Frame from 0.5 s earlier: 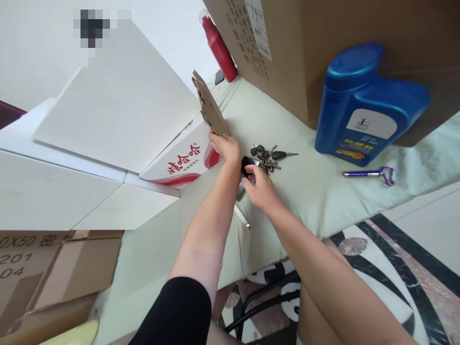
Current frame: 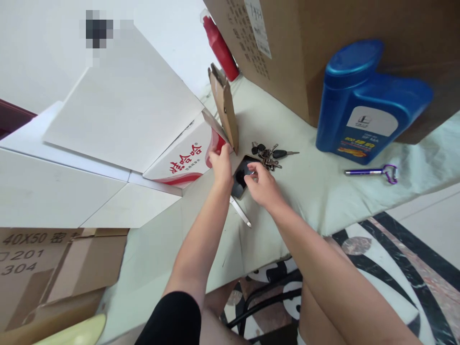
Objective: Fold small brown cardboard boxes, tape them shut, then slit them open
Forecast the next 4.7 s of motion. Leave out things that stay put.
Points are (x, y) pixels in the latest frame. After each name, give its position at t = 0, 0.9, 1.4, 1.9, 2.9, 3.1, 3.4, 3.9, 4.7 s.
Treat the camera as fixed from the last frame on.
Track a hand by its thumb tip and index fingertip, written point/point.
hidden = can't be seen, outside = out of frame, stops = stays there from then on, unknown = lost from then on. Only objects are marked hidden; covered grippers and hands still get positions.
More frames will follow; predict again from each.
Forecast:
small brown cardboard box: (88, 265) (88, 265) (96, 267) (116, 254) (180, 214) (188, 206) (171, 223) (169, 249) (175, 233)
left hand: (225, 144)/(218, 146) (114, 278)/(104, 282) (76, 288)/(67, 293) unknown
right hand: (245, 176)/(245, 167) (237, 219)/(243, 210) unknown

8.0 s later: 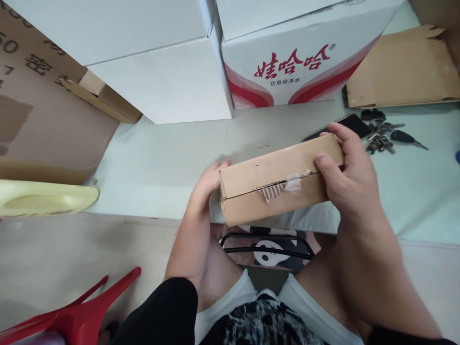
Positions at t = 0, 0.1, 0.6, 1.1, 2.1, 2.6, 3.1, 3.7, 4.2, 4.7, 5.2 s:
small brown cardboard box: (279, 180) (277, 180) (276, 176) (266, 168) (290, 158) (290, 160) (292, 164) (288, 162) stops
white utility knife: hidden hidden hidden hidden (310, 188) (332, 169) (414, 131) (356, 159) (353, 169) (357, 172) (354, 159)
left hand: (231, 159)/(227, 168) (221, 154)/(219, 163) (244, 171)/(249, 168) (233, 162)/(237, 159) (271, 174)/(278, 161) (272, 176)/(284, 169) (273, 183)/(285, 180) (277, 184)/(286, 181) (275, 183)/(283, 181) stops
right hand: (314, 158)/(324, 127) (314, 159)/(322, 128) (313, 157)/(316, 128) (295, 169)/(279, 162) (311, 168)/(320, 166) (327, 162)/(324, 163) outside/(395, 130) (300, 151)/(309, 169) (305, 160)/(311, 175) (304, 170)/(307, 172) (294, 151)/(299, 167)

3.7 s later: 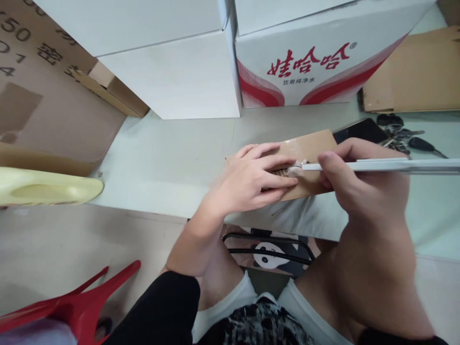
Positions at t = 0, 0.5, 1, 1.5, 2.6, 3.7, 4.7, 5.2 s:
white utility knife: (381, 166) (378, 177) (383, 180) (378, 166) (379, 170) stops
right hand: (317, 155)/(325, 174) (322, 164)/(327, 180) (319, 174)/(323, 177) (309, 154)/(313, 172) (309, 158)/(313, 172) (311, 156)/(319, 174) (312, 158)/(317, 174) (320, 157)/(327, 174)

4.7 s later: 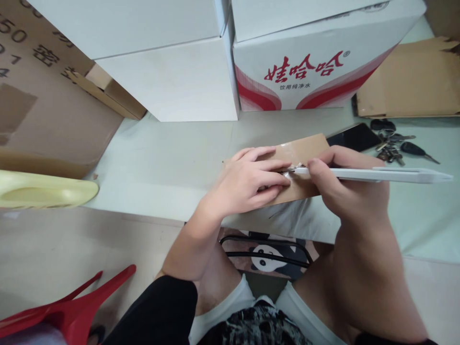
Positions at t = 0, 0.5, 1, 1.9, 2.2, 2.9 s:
right hand: (308, 163)/(313, 178) (316, 162)/(323, 178) (317, 159)/(325, 179) (310, 159)/(315, 174) stops

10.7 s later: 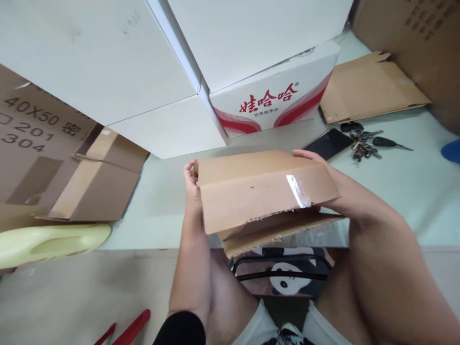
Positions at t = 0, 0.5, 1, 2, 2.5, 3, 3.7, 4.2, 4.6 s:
small brown cardboard box: (266, 196) (276, 191) (280, 179) (270, 175) (270, 173) (287, 163) (296, 148) (288, 158) (234, 127)
left hand: (201, 171)/(195, 161) (207, 172)/(191, 163) (249, 208)/(229, 161) (249, 203)/(218, 162) (236, 203)/(225, 168) (239, 222)/(256, 186) (241, 198)/(236, 174) (233, 191)/(230, 183) (211, 174)/(207, 170)
right hand: (293, 200)/(290, 154) (289, 182)/(302, 154) (294, 178)/(311, 145) (283, 183)/(300, 148) (288, 178)/(292, 166) (320, 155)/(312, 153) (320, 155)/(327, 150) (324, 154)/(333, 153) (287, 173)/(294, 158)

